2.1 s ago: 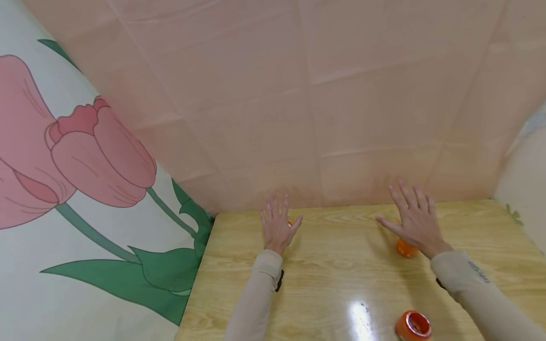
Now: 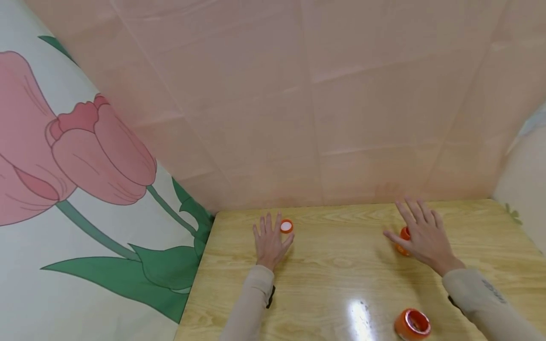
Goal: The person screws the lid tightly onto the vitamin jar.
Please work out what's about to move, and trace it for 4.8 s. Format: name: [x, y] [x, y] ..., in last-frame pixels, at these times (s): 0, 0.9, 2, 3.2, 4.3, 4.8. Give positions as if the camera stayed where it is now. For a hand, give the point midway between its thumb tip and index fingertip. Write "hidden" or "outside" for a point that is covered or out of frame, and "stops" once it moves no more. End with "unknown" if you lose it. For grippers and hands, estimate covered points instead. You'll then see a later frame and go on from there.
left hand: [297, 223] [292, 228] [285, 236] [280, 246] [278, 252] [277, 256]
right hand: [402, 219] [407, 226] [413, 237] [422, 249] [432, 265] [434, 276]

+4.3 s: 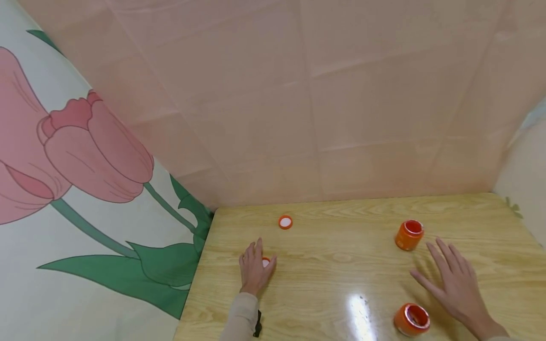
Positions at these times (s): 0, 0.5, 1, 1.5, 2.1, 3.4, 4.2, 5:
left hand: [278, 248] [277, 252] [276, 256] [278, 259] [279, 262] [276, 264] stops
right hand: [432, 259] [434, 270] [438, 280] [438, 288] [442, 295] [423, 318] [412, 317] [414, 318]

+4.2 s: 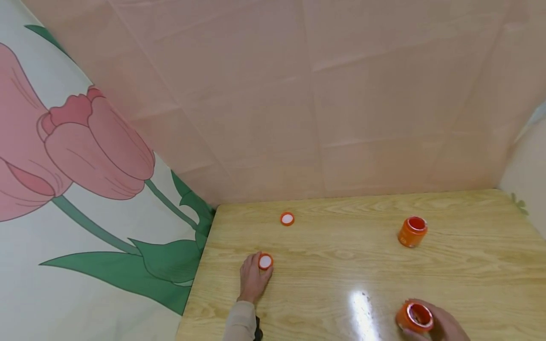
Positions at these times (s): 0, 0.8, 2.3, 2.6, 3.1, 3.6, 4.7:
orange vitamin jar: [415, 317] [415, 317] [413, 317] [410, 318] [407, 319] [404, 320] [397, 321]
orange jar lid with white liner: [265, 261] [264, 261] [270, 264] [272, 265] [277, 268] [282, 269] [294, 277]
left hand: [277, 261] [276, 260] [281, 263] [284, 264] [289, 266] [294, 268] [307, 277]
right hand: [415, 313] [416, 315] [410, 316] [413, 317] [411, 318] [408, 320] [402, 321]

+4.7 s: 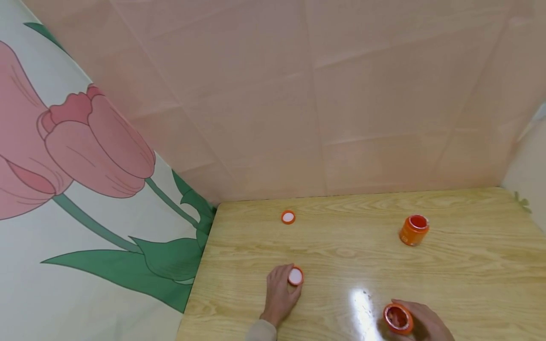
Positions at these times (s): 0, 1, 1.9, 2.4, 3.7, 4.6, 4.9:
orange vitamin jar: [398, 319] [393, 319] [390, 319] [388, 318] [383, 318] stops
orange jar lid with white liner: [295, 276] [308, 287] [321, 295] [328, 298] [348, 312] [347, 310] [348, 308]
left hand: [308, 275] [321, 286] [335, 295] [342, 299] [361, 315] [361, 311] [362, 309]
right hand: [403, 320] [398, 320] [393, 320] [391, 320] [385, 320] stops

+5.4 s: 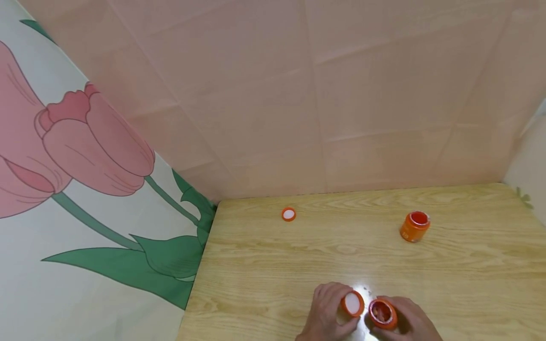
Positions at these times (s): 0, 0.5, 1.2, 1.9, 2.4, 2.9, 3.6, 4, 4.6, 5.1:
orange jar lid with white liner: [352, 303] [357, 304] [357, 305] [361, 305] [364, 304] [365, 306] [364, 308] [363, 308] [360, 307] [359, 306]
left hand: [366, 305] [372, 306] [371, 305] [376, 305] [380, 304] [381, 307] [382, 311] [381, 310] stops

